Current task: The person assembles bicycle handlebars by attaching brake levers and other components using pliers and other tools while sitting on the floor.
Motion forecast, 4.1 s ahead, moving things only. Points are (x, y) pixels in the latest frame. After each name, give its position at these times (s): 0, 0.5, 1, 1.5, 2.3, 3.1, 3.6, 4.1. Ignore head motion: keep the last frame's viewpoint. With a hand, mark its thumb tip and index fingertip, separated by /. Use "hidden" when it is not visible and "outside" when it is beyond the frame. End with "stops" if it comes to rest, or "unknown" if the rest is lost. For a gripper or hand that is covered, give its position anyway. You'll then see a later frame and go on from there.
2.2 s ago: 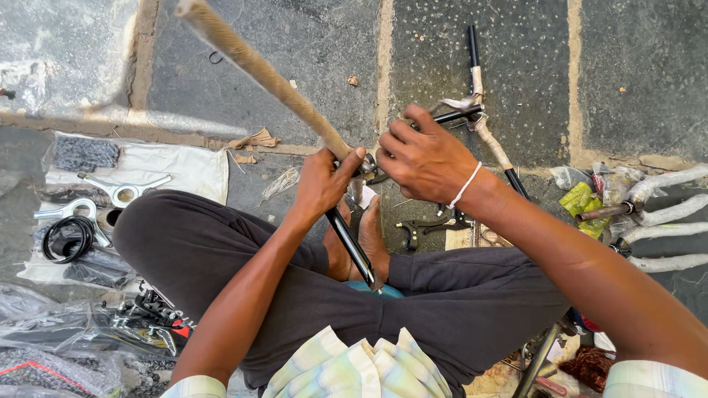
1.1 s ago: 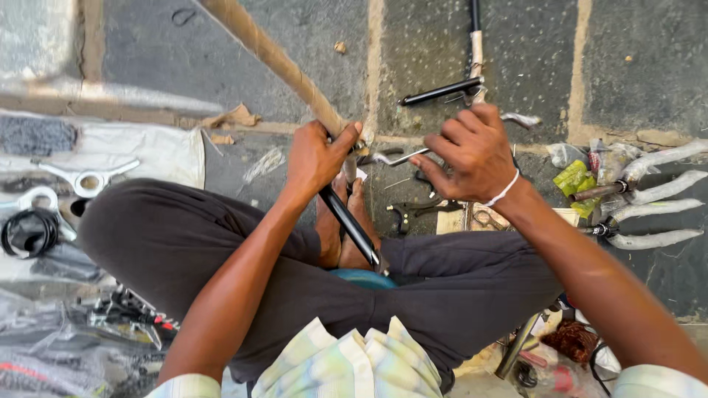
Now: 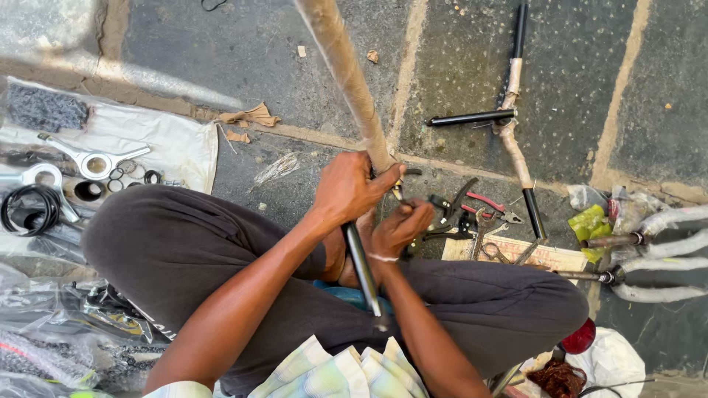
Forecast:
paper-wrapped black handlebar with stem: (378, 164) (389, 175) (379, 161) (377, 162) (382, 187) (375, 183) (384, 186) (383, 194)
metal ring spanner: (407, 210) (475, 173) (472, 163) (415, 203) (464, 205) (385, 225) (474, 215) (470, 210)
left hand: (395, 170)/(374, 184) (411, 176)/(393, 181) (398, 167)/(390, 174) (394, 169)/(385, 172) (402, 190)/(399, 182) (395, 191)/(392, 185) (404, 190)/(396, 188) (403, 200)/(400, 191)
right hand: (423, 189)/(418, 191) (437, 200)/(458, 185) (430, 182)/(459, 156) (412, 202)/(416, 202) (493, 194)/(503, 197) (372, 224)/(378, 213) (459, 233)/(459, 223) (500, 208)/(513, 214)

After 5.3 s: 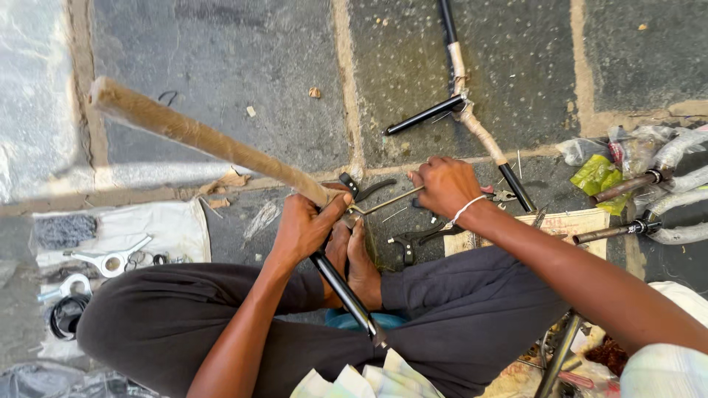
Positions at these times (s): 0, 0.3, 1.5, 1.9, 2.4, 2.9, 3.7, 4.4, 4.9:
paper-wrapped black handlebar with stem: (330, 200) (306, 175) (306, 192) (307, 310) (302, 367) (339, 346) (338, 303) (345, 307) (366, 302)
metal ring spanner: (404, 196) (445, 185) hidden (543, 316) stops
left hand: (345, 200)/(344, 199) (330, 176)/(331, 173) (281, 238)/(220, 218) (330, 323)/(325, 306) (334, 368)/(324, 356) (391, 384)/(364, 360) (343, 329)/(345, 311) (320, 303)/(357, 325) (349, 309)/(372, 303)
right hand: (404, 179)/(427, 185) (433, 168)/(448, 177) (479, 267)/(512, 264) (494, 307)/(532, 318) (457, 327)/(482, 331) (429, 332)/(464, 338) (417, 287)/(426, 281) (424, 285)/(445, 272) (410, 283)/(435, 285)

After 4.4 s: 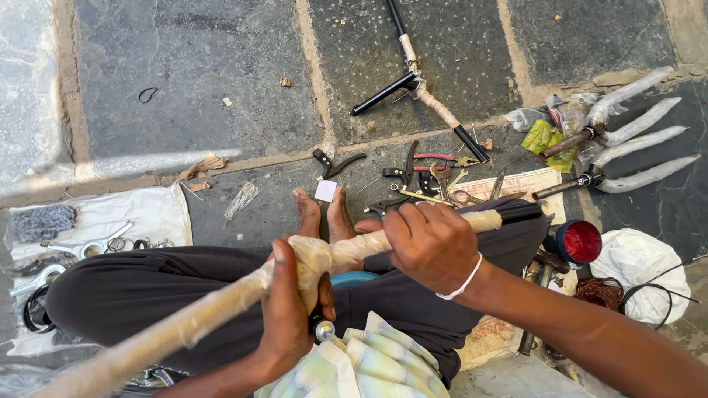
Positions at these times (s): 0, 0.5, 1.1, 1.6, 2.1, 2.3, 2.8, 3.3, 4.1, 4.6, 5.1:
paper-wrapped black handlebar with stem: (304, 258) (320, 246) (316, 271) (310, 285) (289, 254) (262, 258) (283, 290) (309, 299) (277, 273) (303, 314) (300, 237)
left hand: (276, 248)/(317, 275) (301, 247)/(328, 251) (299, 261)/(317, 229) (300, 286)/(317, 295) (258, 256)/(296, 265) (221, 244)/(272, 258) (264, 295)/(289, 289) (299, 289)/(320, 297) (263, 279)/(296, 273) (297, 317)/(310, 290) (267, 219)/(302, 232)
right hand: (378, 236)/(394, 221) (360, 228)/(380, 226) (416, 258)/(412, 244) (395, 268)/(390, 248) (366, 247)/(361, 196) (452, 224)/(450, 170) (415, 308)/(410, 284) (420, 286)/(407, 261) (432, 289)/(430, 266) (414, 290)/(405, 278) (407, 209)/(416, 196)

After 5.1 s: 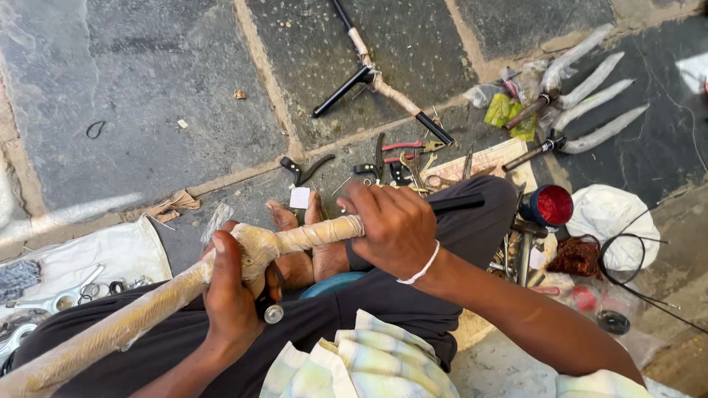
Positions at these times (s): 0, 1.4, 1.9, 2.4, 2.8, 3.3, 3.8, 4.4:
paper-wrapped black handlebar with stem: (252, 249) (251, 120) (237, 161) (327, 119) (288, 147) (269, 180) (291, 242) (267, 223)
left hand: (214, 235)/(257, 242) (52, 24)/(87, 63) outside outside (2, 53)/(60, 115) (32, 149)/(79, 169) (148, 282)/(198, 265) (201, 271)/(228, 265)
right hand: (361, 201)/(367, 187) (346, 264)/(353, 255) unknown

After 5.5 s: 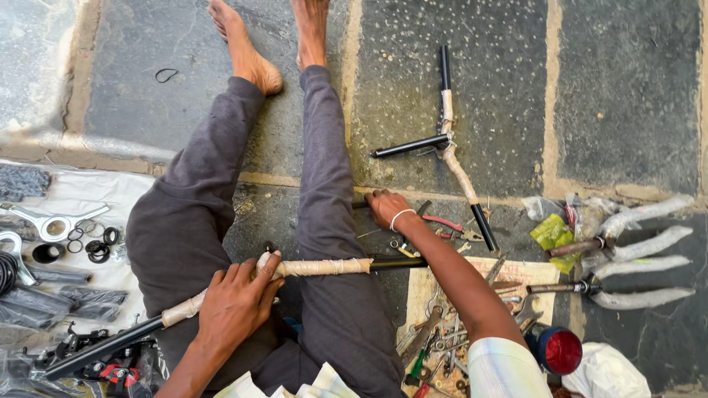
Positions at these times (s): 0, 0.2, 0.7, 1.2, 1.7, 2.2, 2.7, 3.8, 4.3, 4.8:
paper-wrapped black handlebar with stem: (269, 265) (270, 266) (321, 267) stops
black brake lever: (365, 203) (371, 212) (514, 261) (336, 306) (270, 317) (238, 265) (249, 273) (347, 276) (351, 294) (363, 303)
thin metal hex key tool: hidden hidden hidden hidden hidden hidden (463, 371) hidden (355, 322) (359, 328)
left hand: (280, 285)/(277, 252) (282, 283)/(280, 251) (405, 295)/(401, 246) (324, 275)/(350, 311) (256, 282)/(306, 314) (272, 279)/(259, 281) (279, 277)/(270, 276) (328, 280)/(329, 276) (337, 298)/(336, 288) (343, 312)/(339, 298)
right hand: (375, 211)/(374, 199) (382, 213)/(380, 206) (513, 254)/(522, 231) (389, 277)/(393, 254) (348, 281)/(349, 271) (517, 318)/(518, 314) (505, 368)/(504, 370) (468, 330)/(463, 323) (366, 337)/(355, 343) (371, 335)/(357, 344)

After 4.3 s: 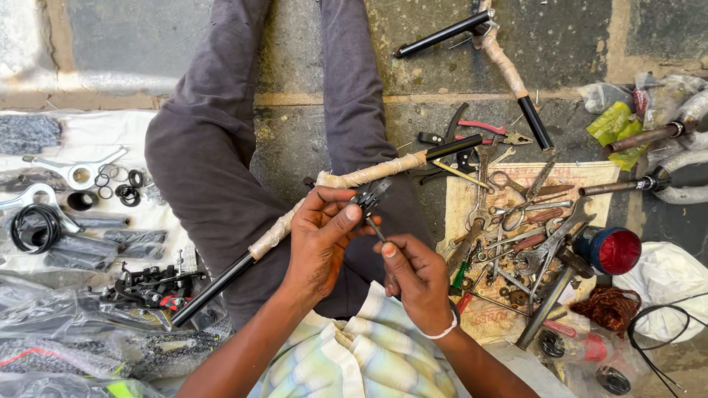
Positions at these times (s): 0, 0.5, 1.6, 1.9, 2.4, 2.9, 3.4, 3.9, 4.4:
paper-wrapped black handlebar with stem: (330, 184) (330, 184) (330, 184) (330, 184) (306, 182) hidden (258, 89) (240, 122) (198, 179)
black brake lever: (368, 201) (382, 211) (320, 186) (358, 217) (431, 129) (544, 83) outside hidden hidden
thin metal hex key tool: (377, 232) (382, 238) (468, 199) hidden hidden hidden hidden hidden hidden
left hand: (353, 207)/(352, 196) (361, 221)/(356, 206) (302, 186)/(310, 193) (329, 223)/(334, 229) (143, 289)/(150, 285) unknown
right hand: (389, 247)/(378, 253) (396, 244)/(380, 254) (452, 205)/(460, 205) (365, 220)/(370, 212) (435, 110)/(436, 120) (550, 77)/(539, 85) outside unknown

